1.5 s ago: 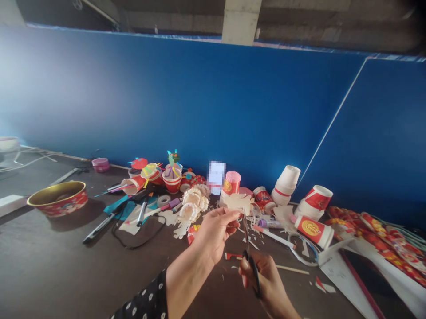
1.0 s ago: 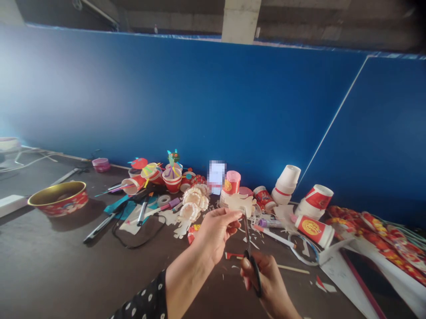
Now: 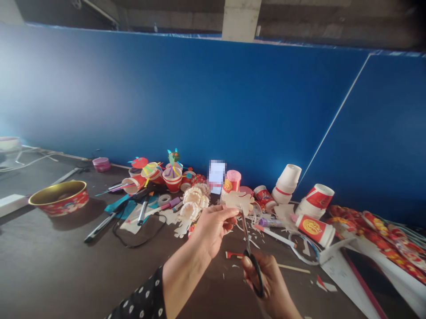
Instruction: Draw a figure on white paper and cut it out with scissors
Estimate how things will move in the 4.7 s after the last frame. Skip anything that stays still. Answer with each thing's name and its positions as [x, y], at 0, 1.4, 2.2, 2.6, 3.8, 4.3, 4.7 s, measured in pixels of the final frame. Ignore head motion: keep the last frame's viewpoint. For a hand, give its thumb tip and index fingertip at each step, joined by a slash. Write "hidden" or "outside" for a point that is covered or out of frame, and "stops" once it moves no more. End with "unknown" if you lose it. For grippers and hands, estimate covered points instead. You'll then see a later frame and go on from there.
black-handled scissors: [250, 252] [249, 254] [249, 255] [246, 256] [246, 257] [246, 256] [242, 256]
left hand: [239, 210]/[236, 213] [240, 211]/[232, 213] [237, 212]/[231, 213] [236, 213]/[226, 215] [234, 215]/[224, 215] [234, 214]/[224, 215] [229, 213]/[221, 213]
right hand: [243, 256]/[246, 277] [242, 262]/[249, 282] [243, 263]/[250, 281] [242, 264]/[249, 284] [246, 273]/[247, 289] [244, 269]/[249, 287] [232, 273]/[243, 286]

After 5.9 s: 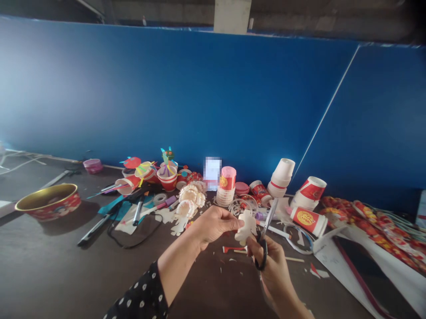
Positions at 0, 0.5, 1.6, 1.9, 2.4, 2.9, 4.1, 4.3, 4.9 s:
black-handled scissors: [264, 234] [268, 232] [267, 231] [267, 231] [242, 248] stops
white paper figure cutout: [246, 227] [244, 229] [243, 229] [242, 227] [230, 207] [229, 204] [238, 209] stops
left hand: [247, 222]/[239, 229] [240, 231]/[240, 231] [238, 227]/[239, 228] [236, 224]/[237, 224] [224, 206]/[223, 207] [225, 203]/[223, 206] [230, 210]/[228, 211] stops
right hand: [248, 237]/[253, 256] [252, 236]/[252, 245] [252, 235]/[252, 242] [251, 235]/[251, 244] [235, 260]/[239, 277] [231, 259]/[238, 276] [236, 254]/[239, 275] [236, 254]/[240, 274] [231, 253]/[241, 272]

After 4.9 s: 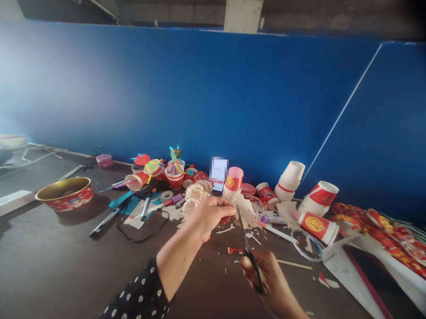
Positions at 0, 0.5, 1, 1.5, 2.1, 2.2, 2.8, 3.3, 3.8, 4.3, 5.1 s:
white paper figure cutout: [245, 210] [244, 210] [244, 209] [245, 208] [245, 206] [245, 206] [240, 208] [246, 207] [247, 205] [247, 197] [242, 195]
left hand: [237, 210]/[235, 213] [236, 203]/[234, 205] [235, 204]/[233, 205] [237, 202]/[233, 205] [238, 201]/[234, 204] [238, 201]/[234, 204] [235, 202]/[231, 203] [238, 204]/[232, 204] [238, 201]/[233, 203] [242, 207]/[235, 208] [244, 206]/[237, 208]
right hand: [238, 255]/[247, 275] [236, 256]/[246, 275] [238, 263]/[246, 276] [242, 256]/[245, 276] [244, 255]/[247, 274] [243, 254]/[248, 274] [241, 260]/[251, 278] [246, 259]/[251, 279] [247, 256]/[254, 278] [251, 255]/[256, 277] [250, 257]/[252, 279]

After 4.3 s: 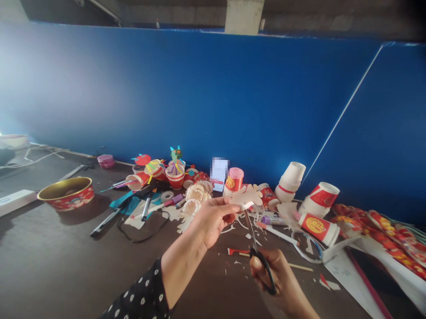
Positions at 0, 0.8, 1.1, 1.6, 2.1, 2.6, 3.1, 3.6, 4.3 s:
black-handled scissors: [256, 248] [254, 248] [254, 249] [254, 249] [256, 249] [257, 247] [257, 244] [275, 236] [257, 252]
white paper figure cutout: [248, 198] [243, 195] [243, 196] [242, 197] [241, 201] [242, 205] [242, 206] [248, 212] [241, 204]
left hand: [243, 207]/[236, 208] [244, 207]/[238, 209] [246, 208]/[240, 209] [247, 209]/[241, 210] [245, 209]/[241, 211] [250, 212]/[244, 217] [247, 211]/[244, 214] [250, 224]/[251, 222] [249, 213]/[242, 209]
right hand: [252, 256]/[256, 278] [250, 258]/[253, 280] [250, 257]/[251, 278] [249, 256]/[250, 279] [254, 261]/[253, 282] [254, 257]/[254, 280] [250, 253]/[249, 273] [260, 241]/[257, 254] [253, 261]/[249, 278]

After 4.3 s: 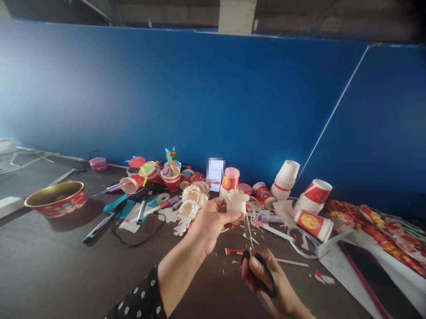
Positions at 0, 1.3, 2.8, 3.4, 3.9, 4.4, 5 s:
black-handled scissors: [253, 251] [256, 243] [280, 236] [276, 235] [274, 235] [273, 235] [264, 234]
white paper figure cutout: [236, 204] [239, 207] [253, 230] [251, 222] [254, 223] [253, 222] [249, 223]
left hand: [244, 212]/[238, 208] [246, 216]/[231, 217] [260, 240]/[258, 236] [250, 229]/[248, 235] [246, 216]/[245, 228] [247, 225]/[247, 228] [245, 225]/[244, 233]
right hand: [249, 259]/[246, 277] [249, 249]/[245, 267] [263, 236]/[264, 244] [259, 238]/[260, 250] [257, 237]/[259, 247] [256, 237]/[258, 246] [247, 239]/[246, 240]

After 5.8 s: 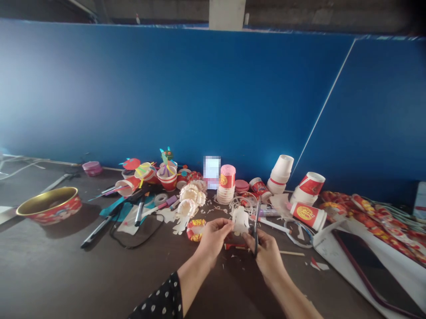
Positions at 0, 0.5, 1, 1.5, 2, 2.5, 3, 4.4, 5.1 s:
white paper figure cutout: [240, 221] [241, 220] [238, 218] [241, 219] [238, 218] [241, 221] [240, 221] [239, 228] [236, 232]
left hand: [236, 223]/[234, 228] [239, 228]/[237, 229] [236, 228]/[233, 228] [236, 223]/[235, 229] [239, 227]/[236, 236] [242, 230]/[238, 237] [236, 222]/[233, 229] [239, 226]/[235, 229] [237, 224]/[231, 232]
right hand: [241, 235]/[242, 237] [243, 234]/[243, 234] [245, 232]/[243, 232] [246, 231]/[245, 232] [247, 231]/[246, 232] [250, 228]/[247, 233] [246, 231]/[245, 233] [248, 232]/[244, 234] [245, 234]/[245, 240]

